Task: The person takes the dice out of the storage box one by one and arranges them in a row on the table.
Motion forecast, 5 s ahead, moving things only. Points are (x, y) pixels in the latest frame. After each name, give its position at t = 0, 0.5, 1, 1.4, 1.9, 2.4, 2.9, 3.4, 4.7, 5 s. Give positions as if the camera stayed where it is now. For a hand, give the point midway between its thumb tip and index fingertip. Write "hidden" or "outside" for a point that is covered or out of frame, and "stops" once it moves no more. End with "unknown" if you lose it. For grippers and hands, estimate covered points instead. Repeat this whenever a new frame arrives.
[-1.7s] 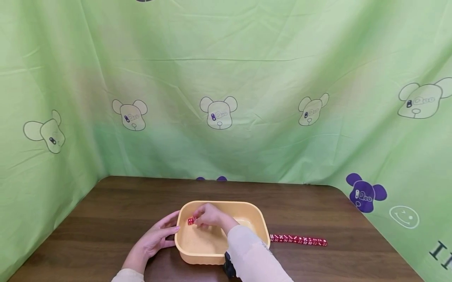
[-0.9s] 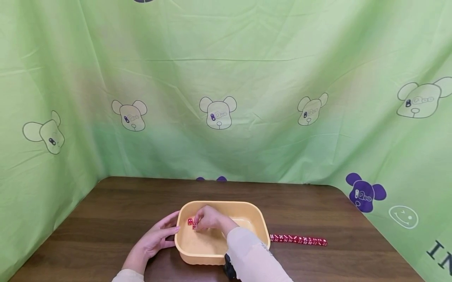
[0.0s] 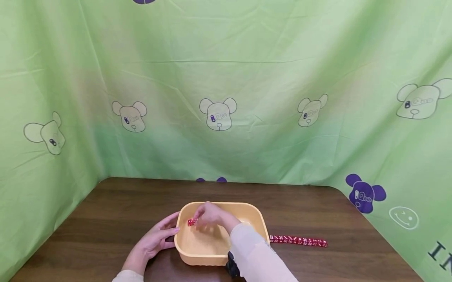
red die with white dots: (195, 221) (202, 213) (219, 205) (235, 201) (265, 199) (293, 206) (319, 222) (333, 239) (330, 244) (329, 244)
right hand: (209, 224) (215, 216) (230, 207) (246, 203) (277, 200) (306, 207) (330, 224) (345, 241) (344, 244) (345, 229)

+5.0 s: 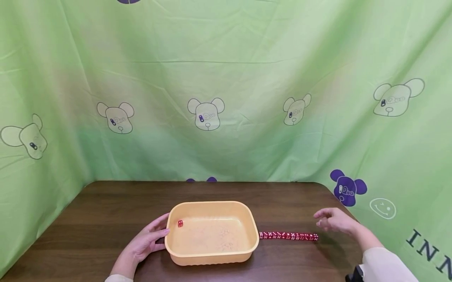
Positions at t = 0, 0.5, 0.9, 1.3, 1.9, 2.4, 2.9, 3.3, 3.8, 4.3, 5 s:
right hand: (330, 222) (306, 195) (276, 183) (240, 185) (204, 200) (194, 213) (193, 219) (192, 224) (195, 228) (194, 230) (197, 226)

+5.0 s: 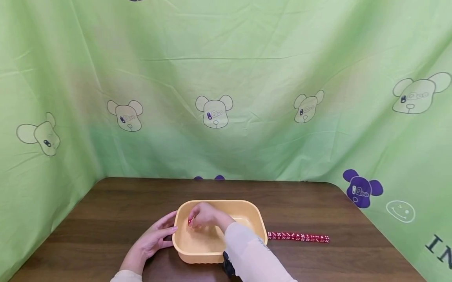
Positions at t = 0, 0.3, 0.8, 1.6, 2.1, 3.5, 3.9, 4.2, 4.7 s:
red die with white dots: (190, 222) (196, 215) (213, 206) (261, 205) (295, 215) (334, 240) stops
right hand: (204, 224) (209, 218) (226, 208) (273, 207) (307, 217) (345, 241) stops

